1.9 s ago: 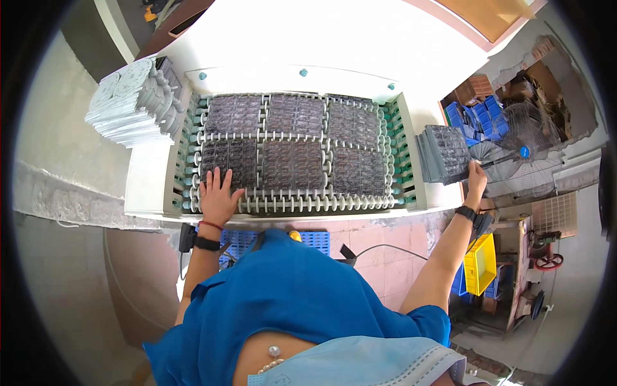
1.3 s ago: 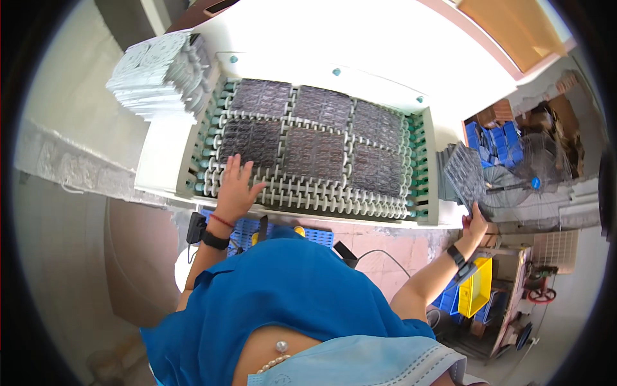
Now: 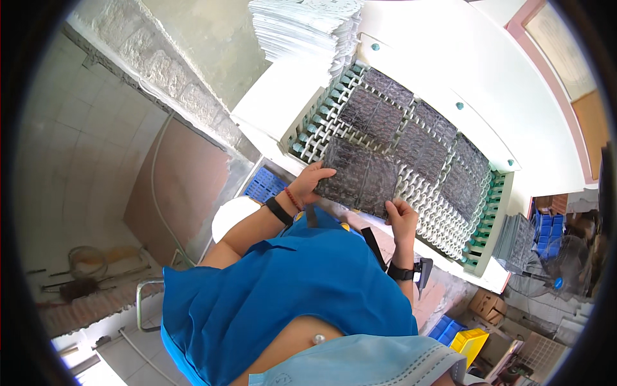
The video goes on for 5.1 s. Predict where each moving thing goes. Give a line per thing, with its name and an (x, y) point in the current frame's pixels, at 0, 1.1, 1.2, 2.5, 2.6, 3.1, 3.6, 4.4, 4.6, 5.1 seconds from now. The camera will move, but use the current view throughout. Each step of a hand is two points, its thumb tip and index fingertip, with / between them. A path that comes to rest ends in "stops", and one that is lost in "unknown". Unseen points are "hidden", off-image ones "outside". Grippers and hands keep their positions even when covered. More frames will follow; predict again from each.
stack of dark circuit boards: (358, 178) (329, 166) (330, 166) (347, 163) (345, 165) (338, 162) (333, 167) (338, 158) (333, 160) (345, 160)
dark circuit board: hidden (383, 164) (388, 167) (463, 200) (463, 200) (462, 187) (464, 151) stops
dark circuit board: hidden hidden hidden (422, 162) (423, 162) (438, 124) stops
dark circuit board: hidden hidden hidden hidden hidden hidden hidden (419, 168) (374, 140) (376, 117)
left hand: (334, 173)/(342, 168) (302, 161)/(311, 157) (302, 162)/(310, 156) (319, 157)/(326, 150) (317, 159)/(324, 152) (310, 156)/(317, 151) (302, 156)/(314, 155) (305, 142)/(320, 147) (298, 145)/(312, 148) (317, 148)/(327, 149)
right hand: (390, 202)/(389, 203) (398, 188)/(396, 190) (405, 191)/(403, 193) (421, 194)/(432, 183) (420, 196)/(432, 184) (437, 198)/(448, 189) (378, 143)/(386, 133) (432, 206)/(427, 207) (390, 174)/(386, 179) (388, 188)/(385, 193)

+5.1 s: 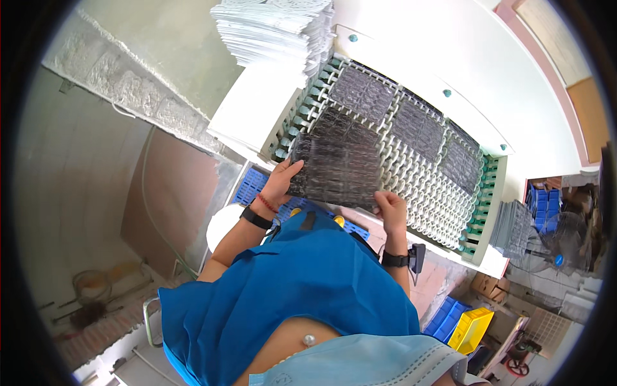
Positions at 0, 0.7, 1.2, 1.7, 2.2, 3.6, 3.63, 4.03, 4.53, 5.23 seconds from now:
stack of dark circuit boards: (330, 172) (359, 175) (345, 176) (353, 179) (332, 175) (340, 180) (338, 181) (328, 180) (328, 183) (365, 173)
dark circuit board: (339, 174) (456, 140) stops
dark circuit board: hidden (373, 177) (454, 192) (462, 193) (462, 193) (471, 166) (471, 167) (477, 158) stops
dark circuit board: hidden hidden hidden hidden (410, 201) (397, 146) stops
dark circuit board: hidden hidden hidden hidden hidden (414, 178) (414, 178) (414, 178) (412, 171) (423, 149)
left hand: (299, 163)/(310, 162) (335, 165)/(342, 165) (309, 159)/(325, 163) (326, 168)/(336, 170) (308, 167)/(313, 166) (306, 168)/(317, 166) (303, 168)/(315, 166) (292, 169)/(304, 168) (294, 170)/(305, 169) (339, 163)/(348, 162)
right hand: (379, 195)/(376, 199) (397, 195)/(393, 198) (466, 217)/(466, 218) (386, 200)/(383, 204) (419, 218)/(416, 220) (445, 171)/(457, 166) (445, 172)/(457, 166) (410, 166)/(421, 155) (371, 163)/(376, 146) (407, 197)/(403, 200)

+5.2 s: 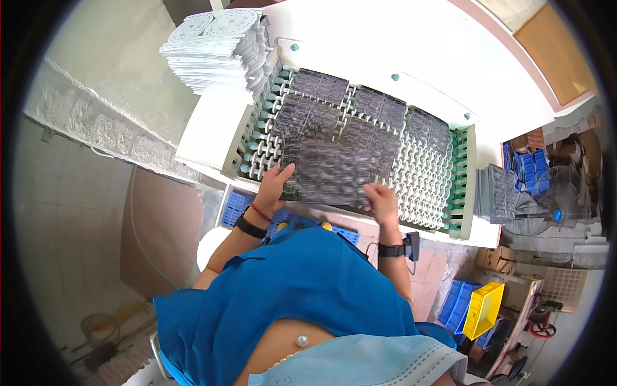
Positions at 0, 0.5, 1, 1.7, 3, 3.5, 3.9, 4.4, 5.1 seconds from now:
stack of dark circuit boards: hidden hidden (500, 202) (500, 193) (483, 211) (255, 169) (201, 153) (210, 147) (210, 147)
dark circuit board: (334, 175) (421, 172) (426, 149) stops
dark circuit board: hidden hidden (297, 171) (308, 148) (298, 98) stops
dark circuit board: hidden hidden (355, 189) (367, 159) stops
dark circuit board: hidden hidden hidden hidden hidden hidden hidden (206, 156) (427, 161)
left hand: (289, 168)/(298, 166) (277, 170)/(288, 173) (278, 166)/(266, 153) (333, 189)/(332, 160) (409, 196)/(413, 190) (205, 207)/(196, 193) (169, 175)/(158, 174) (198, 186)/(178, 171) (192, 162)/(173, 156)
right hand: (367, 189)/(365, 193) (425, 187)/(430, 187) (376, 209)/(381, 213) (509, 221)/(512, 228) (492, 242)/(489, 235) (292, 186)/(285, 182) (210, 167)/(218, 169) (279, 160)/(280, 164) (454, 186)/(453, 186)

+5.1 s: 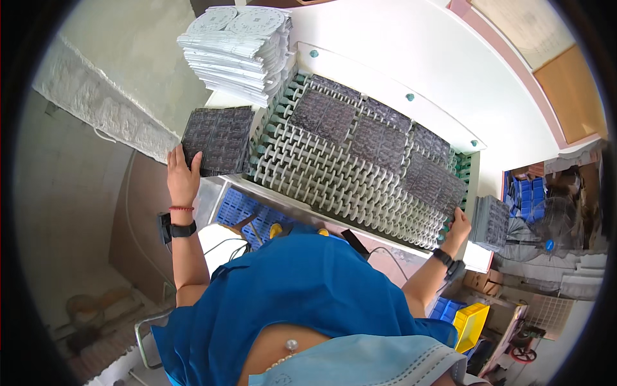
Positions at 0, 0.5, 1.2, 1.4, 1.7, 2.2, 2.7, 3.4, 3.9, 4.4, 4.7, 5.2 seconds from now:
dark circuit board: (378, 144) (378, 144) (378, 144) (378, 144) (378, 144) (378, 124) (375, 124) (375, 124) hidden hidden hidden hidden
dark circuit board: (434, 183) (398, 171) (398, 171) (398, 171) (398, 171) (398, 171) (398, 171) (398, 171) hidden hidden hidden hidden
dark circuit board: hidden (292, 164) (285, 156) (279, 150) (279, 152) (267, 140) stops
dark circuit board: hidden hidden hidden hidden hidden hidden (219, 166) (389, 172) (414, 174) stops
dark circuit board: hidden hidden hidden hidden hidden hidden hidden hidden hidden (271, 174) (299, 170) (302, 154)
dark circuit board: hidden hidden hidden hidden hidden hidden hidden hidden hidden (274, 178) (310, 176) (363, 180)
left hand: (199, 157)/(180, 148) (200, 157)/(177, 148) (197, 160)/(175, 150) (196, 160)/(174, 150) (197, 159)/(175, 149) (196, 159)/(174, 149) (213, 173)/(189, 160) (197, 155)/(174, 144) (208, 165)/(184, 155) (216, 189)/(194, 171) (276, 217)/(271, 191) (302, 197)/(302, 171)
right hand: (455, 210)/(455, 210) (321, 184)/(318, 186) (334, 154)/(349, 143) (287, 177)/(299, 154) (301, 174)/(315, 156) (387, 145)/(387, 139) (266, 174)/(266, 177) (416, 186)/(417, 187) (371, 177)/(371, 177) (313, 190)/(311, 191) (344, 194)/(343, 196) (370, 192)/(381, 183)

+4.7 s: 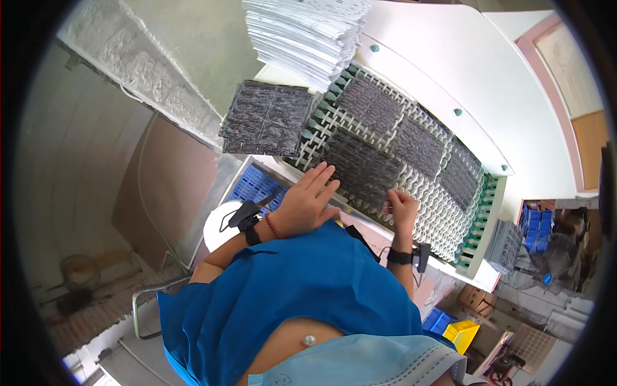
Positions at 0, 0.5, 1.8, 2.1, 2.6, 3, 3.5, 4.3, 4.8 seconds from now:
dark circuit board: (355, 162) (365, 147) (369, 130) stops
dark circuit board: (368, 171) (418, 183) (420, 172) stops
dark circuit board: hidden hidden hidden (294, 131) (459, 191) (464, 193) stops
dark circuit board: hidden hidden hidden hidden hidden hidden (311, 145) (356, 147) (370, 144)
dark circuit board: hidden hidden hidden hidden hidden hidden hidden (385, 170) (409, 181)
dark circuit board: hidden hidden hidden hidden hidden hidden (307, 155) (421, 196) (456, 211)
left hand: (335, 209)/(335, 181) (352, 190)/(356, 163) (253, 153)/(227, 138) (250, 147)/(225, 131) (251, 135)/(227, 121) (265, 159)/(238, 142) (274, 195)/(258, 176) (362, 195)/(360, 168) (396, 222)/(400, 192)
right hand: (391, 193)/(388, 194) (414, 195)/(425, 187) (320, 153)/(323, 151) (335, 155)/(333, 157) (469, 219)/(467, 221) (387, 169)/(388, 170) (355, 168)/(353, 168) (430, 217)/(429, 221) (439, 229)/(449, 219)

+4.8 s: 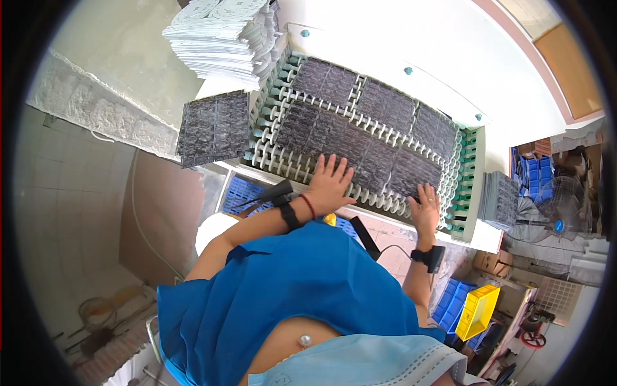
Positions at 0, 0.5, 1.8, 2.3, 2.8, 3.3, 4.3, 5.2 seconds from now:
dark circuit board: (305, 130) (317, 123) (274, 114) stops
dark circuit board: (364, 157) (375, 136) stops
dark circuit board: (415, 176) (440, 175) (398, 175) stops
dark circuit board: hidden hidden hidden (217, 154) (275, 153) (275, 145) stops
dark circuit board: hidden hidden (215, 141) (251, 142) (322, 155) (357, 160) (369, 146) (369, 146)
dark circuit board: hidden hidden hidden hidden hidden hidden (202, 147) (434, 163)
left hand: (353, 202)/(350, 171) (368, 174)/(357, 143) (188, 175)/(168, 169) (194, 177)/(173, 167) (190, 163)/(168, 157) (191, 165)/(169, 158) (189, 183)/(170, 173) (183, 160)/(166, 152)
right hand: (410, 200)/(420, 187) (410, 186)/(420, 172) (235, 151)/(241, 154) (264, 157)/(265, 163) (344, 174)/(344, 179) (342, 175)/(355, 162) (232, 147)/(237, 151) (456, 191)/(455, 192)

